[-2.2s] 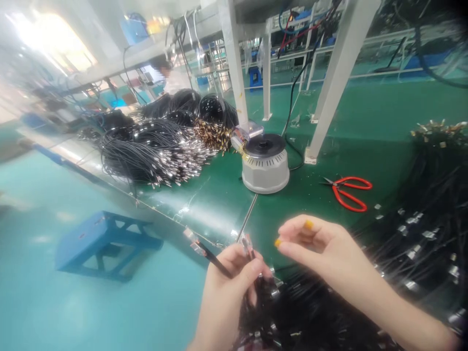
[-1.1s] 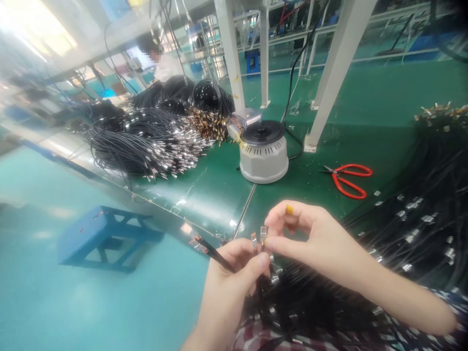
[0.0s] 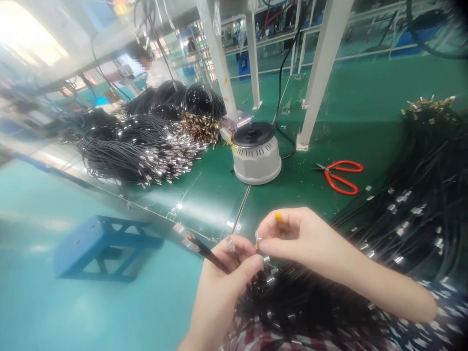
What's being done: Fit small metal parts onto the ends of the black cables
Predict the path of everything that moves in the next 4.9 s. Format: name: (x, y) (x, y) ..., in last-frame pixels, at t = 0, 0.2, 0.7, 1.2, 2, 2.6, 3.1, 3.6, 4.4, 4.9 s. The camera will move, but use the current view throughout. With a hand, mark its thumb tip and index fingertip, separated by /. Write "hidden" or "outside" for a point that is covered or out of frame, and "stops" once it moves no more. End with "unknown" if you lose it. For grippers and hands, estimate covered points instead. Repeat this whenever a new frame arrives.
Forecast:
bunch of black cables with metal plugs: (230, 273) (228, 270) (228, 268) (231, 268) (234, 265) (232, 264) (230, 270) (230, 258) (232, 258) (237, 271)
small piece of yellow tape: (258, 246) (253, 240) (250, 238) (252, 242) (255, 244) hidden hidden (248, 235) hidden hidden
small piece of yellow tape: (279, 216) (282, 212) (286, 212) (287, 214) (287, 210) (284, 209) (285, 205) (303, 193) (276, 203) (277, 200)
left hand: (263, 252)/(253, 254) (258, 248)/(249, 252) (254, 246)/(245, 250) (256, 247)/(252, 257) (260, 249)/(254, 262) (256, 241)/(251, 258) (255, 241)/(255, 248) (254, 236)/(255, 247) (255, 235)/(256, 255) (259, 245)/(263, 251)
right hand: (261, 248)/(264, 247) (262, 239)/(256, 221) (255, 236)/(267, 224) (255, 238)/(273, 227) (254, 240)/(273, 227) (252, 237)/(265, 223) (254, 230)/(278, 220) (265, 217)/(278, 214) (248, 231)/(261, 218) (254, 230)/(262, 213)

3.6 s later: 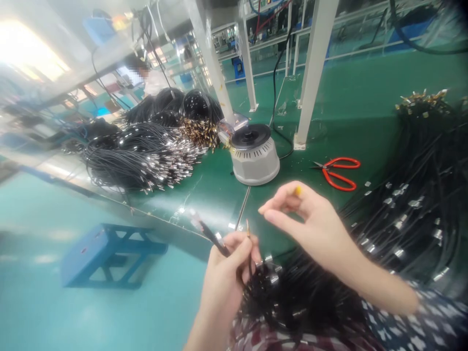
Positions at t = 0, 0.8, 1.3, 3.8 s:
bunch of black cables with metal plugs: (231, 258) (234, 258) (238, 271) (222, 273)
small piece of yellow tape: (298, 191) (273, 202) (274, 199) (271, 203)
left hand: (253, 236)/(256, 246) (255, 235)/(256, 254) (259, 244)/(263, 250) (251, 265)/(250, 248)
right hand: (263, 216)/(276, 213) (247, 230)/(259, 217) (253, 230)/(260, 213) (248, 238)/(257, 228)

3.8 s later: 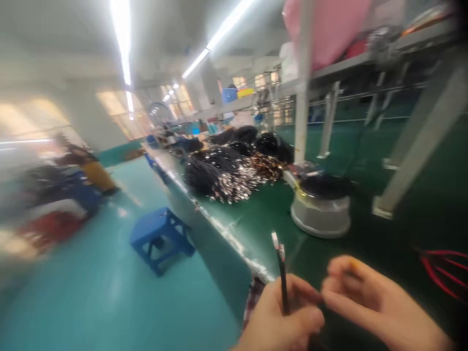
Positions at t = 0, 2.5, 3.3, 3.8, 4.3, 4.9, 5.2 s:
bunch of black cables with metal plugs: (286, 307) (276, 297) (285, 307) (289, 313) (292, 305) stops
small piece of yellow tape: (354, 264) (320, 288) (317, 291) (317, 293) (315, 289) (309, 283) (312, 283)
left hand: (328, 318)/(316, 301) (308, 295)/(300, 296) (315, 298)/(313, 285) (315, 298)/(312, 286) (319, 289)/(311, 288) (314, 291)/(305, 300) (313, 289)/(316, 307)
right hand: (320, 288)/(328, 283) (320, 288)/(331, 291) (324, 291)/(333, 284) (321, 291)/(333, 285) (319, 288)/(335, 287) (317, 280)/(334, 273) (316, 275)/(335, 276)

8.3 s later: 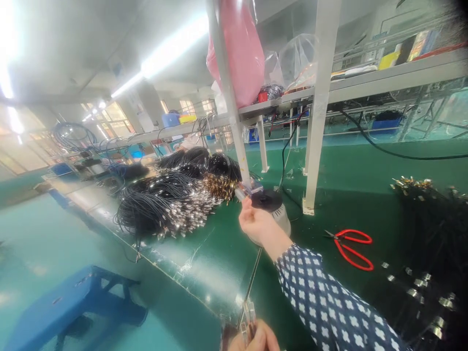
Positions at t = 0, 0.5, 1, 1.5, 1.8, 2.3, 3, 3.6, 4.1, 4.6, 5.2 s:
bunch of black cables with metal plugs: hidden hidden (231, 319) (251, 343) (254, 348) (245, 335) (248, 338) outside outside outside outside
small piece of yellow tape: hidden hidden (269, 262) (288, 338) (284, 324) (280, 305) (269, 286) (271, 282) (272, 325) (276, 331) (274, 327)
small piece of yellow tape: hidden hidden (274, 262) (295, 340) (300, 315) (306, 285) (294, 266) (292, 265) (296, 285) stops
right hand: (248, 196)/(243, 197) (247, 199)/(246, 190) (277, 240)/(256, 269) (285, 294)/outside (284, 291)/(273, 342) (278, 307)/(289, 296) (269, 300)/(276, 277) (276, 311)/(277, 279) (280, 331)/(282, 302) (279, 331)/(280, 304) (278, 332)/(280, 306)

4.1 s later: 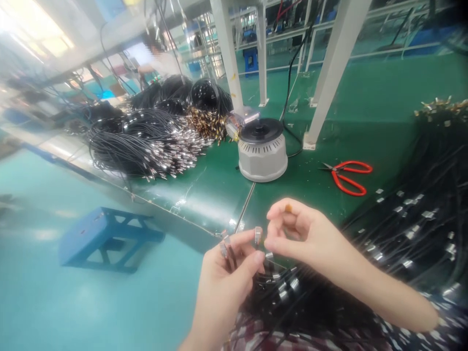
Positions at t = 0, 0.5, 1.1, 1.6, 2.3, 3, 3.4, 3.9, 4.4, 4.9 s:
bunch of black cables with metal plugs: (235, 269) (236, 271) (236, 272) (235, 270) (238, 267) (246, 265) (241, 263) (239, 263) (239, 264) (252, 267)
left hand: (264, 248)/(259, 234) (265, 251)/(264, 237) (265, 253)/(265, 239) (264, 250)/(263, 241) (268, 252)/(253, 247) (260, 240)/(261, 261) (265, 250)/(257, 263) (257, 240)/(266, 263) (272, 250)/(266, 244) (274, 252)/(282, 264)
right hand: (266, 245)/(271, 223) (265, 245)/(269, 225) (265, 246)/(268, 226) (265, 245)/(268, 225) (264, 241)/(272, 227) (262, 236)/(285, 227) (263, 242)/(286, 230) (285, 279)/(295, 262) (283, 277)/(265, 271) (287, 272)/(285, 278)

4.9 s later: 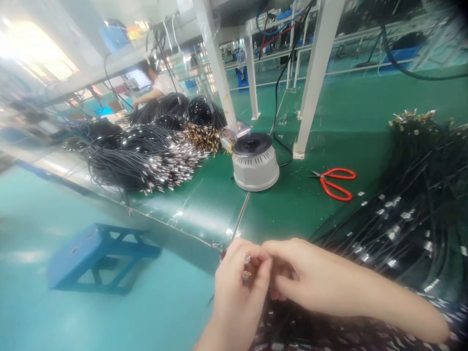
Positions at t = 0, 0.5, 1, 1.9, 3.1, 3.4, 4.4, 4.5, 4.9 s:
bunch of black cables with metal plugs: (246, 274) (234, 263) (232, 265) (241, 274) (242, 275) (242, 275) (239, 273) stops
small piece of yellow tape: hidden hidden (264, 241) (251, 244) (251, 245) (251, 245) (250, 240) stops
left hand: (266, 259)/(273, 269) (260, 251)/(253, 260) (236, 237)/(241, 247) (252, 247)/(248, 237) (254, 247)/(251, 238) (254, 248)/(251, 238) (252, 245)/(249, 250) (251, 245)/(249, 250) (249, 246)/(247, 253)
right hand: (279, 277)/(277, 283) (272, 257)/(258, 229) (263, 241)/(275, 231) (257, 245)/(264, 232) (255, 243)/(267, 236) (255, 243)/(266, 237) (261, 231)/(269, 230) (261, 228)/(268, 228) (253, 238)/(269, 233)

